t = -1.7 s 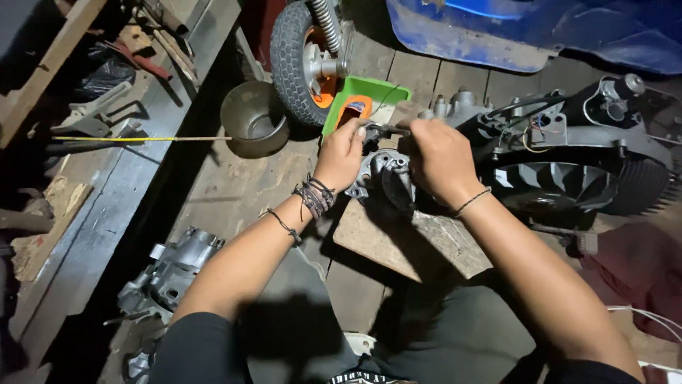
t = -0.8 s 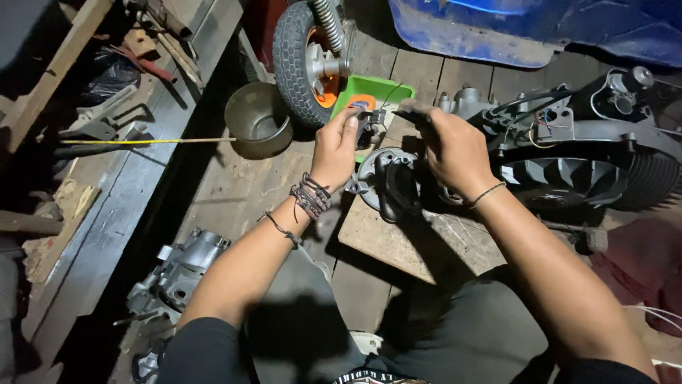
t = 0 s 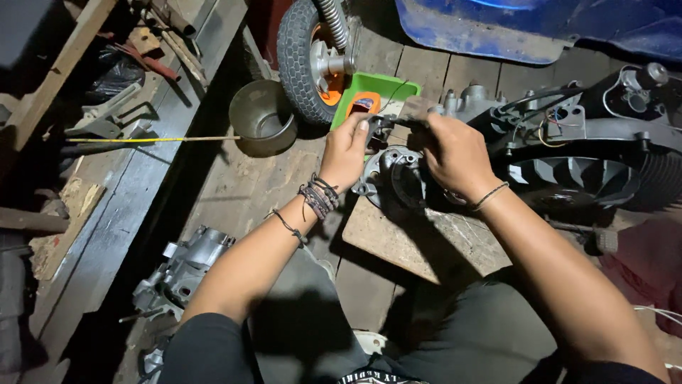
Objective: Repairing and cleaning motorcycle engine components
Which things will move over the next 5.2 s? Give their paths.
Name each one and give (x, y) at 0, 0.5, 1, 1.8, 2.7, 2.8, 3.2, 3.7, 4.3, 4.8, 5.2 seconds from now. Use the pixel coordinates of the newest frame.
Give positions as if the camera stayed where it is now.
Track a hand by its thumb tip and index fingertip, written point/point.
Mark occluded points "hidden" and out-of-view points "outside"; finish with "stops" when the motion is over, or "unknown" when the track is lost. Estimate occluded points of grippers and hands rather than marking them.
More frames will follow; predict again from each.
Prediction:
black hand brush: (408, 125) (406, 130) (410, 126) (406, 129) (413, 123) (406, 125) (409, 122) (410, 124) (407, 126) (425, 108) (415, 113)
left hand: (358, 124)/(373, 118) (362, 124)/(375, 119) (361, 125)/(372, 119) (361, 124)/(372, 119) (353, 121)/(366, 115) (361, 125)/(375, 120) (359, 123)/(373, 119) (362, 127)/(373, 122) (366, 130)/(379, 127) (364, 125)/(369, 111) (382, 137)/(383, 116)
right hand: (428, 147)/(430, 128) (421, 149)/(418, 132) (426, 150)/(427, 133) (419, 151)/(414, 131) (428, 148)/(430, 127) (421, 150)/(422, 130) (426, 146)/(428, 135) (429, 148)/(432, 132) (420, 151)/(422, 130) (418, 135)/(430, 135) (409, 139)/(416, 123)

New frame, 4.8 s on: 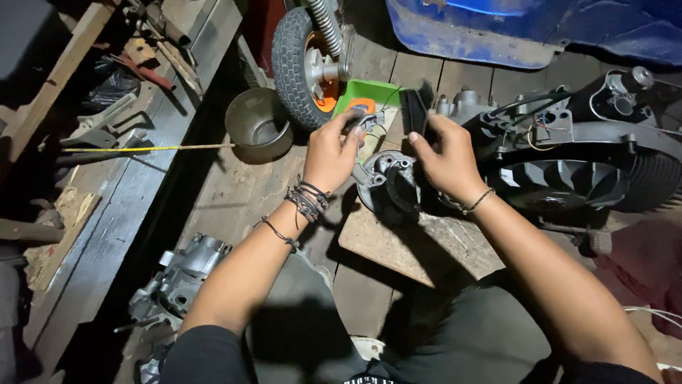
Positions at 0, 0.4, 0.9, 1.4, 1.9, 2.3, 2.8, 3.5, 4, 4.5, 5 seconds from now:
black hand brush: (416, 112) (406, 117) (416, 118) (448, 98) (441, 101) (434, 104) (428, 107) (432, 108) (430, 102) (391, 149) (406, 133)
curved metal brake shoe: (357, 133) (370, 137) (358, 129) (354, 129) (353, 130) (355, 146) (357, 138) (367, 133) (378, 136) (377, 166) (380, 160)
left hand: (356, 130)/(360, 116) (374, 141)/(375, 121) (362, 131)/(360, 110) (357, 129)/(354, 111) (358, 131)/(354, 112) (353, 125)/(351, 103) (341, 117)/(336, 87) (343, 123)/(339, 102) (350, 131)/(348, 107) (364, 152)/(377, 130) (369, 146)/(371, 121)
right hand: (409, 139)/(421, 138) (401, 142)/(408, 126) (416, 143)/(424, 127) (435, 120)/(447, 133) (428, 124)/(442, 133) (425, 125)/(438, 138) (422, 131)/(433, 134) (415, 129)/(412, 113) (435, 120)/(433, 112) (395, 157)/(402, 165) (419, 134)/(413, 155)

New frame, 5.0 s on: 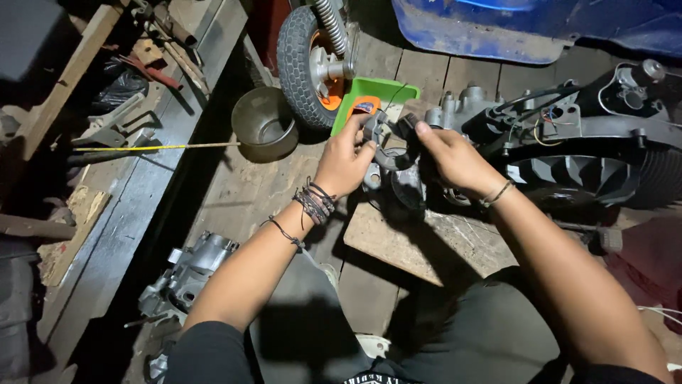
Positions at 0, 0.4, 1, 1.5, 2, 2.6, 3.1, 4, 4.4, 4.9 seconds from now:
black hand brush: (410, 131) (413, 128) (424, 124) (408, 129) (414, 130) (409, 135) (423, 123) (406, 128) (408, 129) (428, 123)
curved metal brake shoe: (384, 158) (383, 148) (386, 148) (386, 152) (388, 156) (389, 154) (387, 154) (387, 150) (388, 154) (389, 134)
left hand: (373, 143)/(375, 119) (378, 150)/(378, 124) (383, 156)/(382, 130) (384, 156)/(383, 130) (379, 146)/(378, 122) (383, 151)/(385, 126) (375, 148)/(377, 120) (381, 152)/(387, 124) (379, 154)/(383, 124) (369, 153)/(380, 124)
right hand: (423, 132)/(418, 152) (415, 141)/(418, 143) (421, 137)/(426, 118) (409, 147)/(414, 122) (419, 150)/(413, 102) (412, 157)/(403, 105) (431, 149)/(426, 93) (415, 156)/(402, 98) (412, 150)/(402, 97) (432, 142)/(425, 93)

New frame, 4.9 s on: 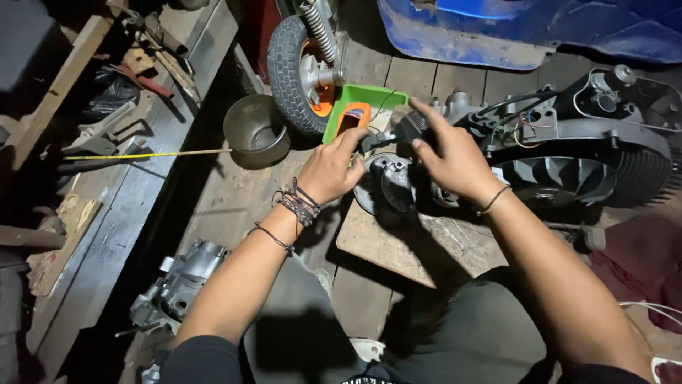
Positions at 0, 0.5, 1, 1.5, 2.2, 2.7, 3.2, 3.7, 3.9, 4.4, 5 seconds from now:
black hand brush: (413, 129) (412, 127) (405, 138) (415, 132) (393, 147) (386, 148) (397, 130) (393, 138) (389, 149) (390, 143) (387, 159)
curved metal brake shoe: (377, 140) (379, 133) (381, 121) (379, 122) (374, 152) (365, 145) (373, 155) (375, 150) (367, 145) (367, 147) (369, 150)
right hand: (418, 148)/(410, 101) (414, 145)/(408, 102) (410, 158)/(406, 124) (422, 148)/(416, 119) (405, 165)/(399, 137) (395, 163)/(393, 134) (399, 149)/(396, 107) (396, 157)/(395, 118) (395, 166)/(391, 131) (390, 161)/(391, 120) (386, 179)/(386, 146)

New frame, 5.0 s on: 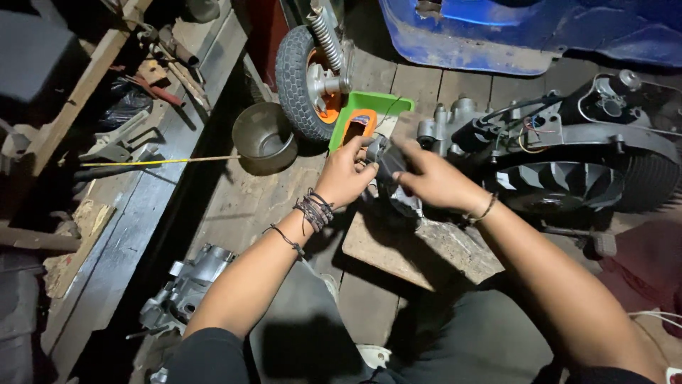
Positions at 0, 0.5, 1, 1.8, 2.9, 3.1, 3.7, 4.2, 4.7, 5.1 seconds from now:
black hand brush: (391, 164) (403, 147) (393, 158) (398, 143) (409, 130) (417, 133) (422, 127) (399, 146) (393, 148) (395, 153)
curved metal brake shoe: (374, 156) (378, 162) (375, 157) (376, 157) (383, 119) (383, 113) (350, 121) (352, 118) (360, 116) (367, 126)
left hand: (369, 164)/(370, 141) (368, 161)/(369, 139) (372, 167)/(373, 143) (373, 166)/(373, 142) (382, 154)/(396, 139) (376, 157)/(363, 115) (362, 142)/(357, 128) (372, 141)/(361, 130) (371, 144)/(363, 132) (373, 151)/(366, 140)
right hand: (391, 184)/(390, 151) (403, 166)/(404, 128) (392, 174)/(392, 147) (400, 163)/(399, 125) (404, 143)/(413, 123) (395, 155)/(406, 121) (419, 139)/(418, 121) (412, 162)/(415, 143) (417, 161)/(412, 148) (420, 166)/(419, 150)

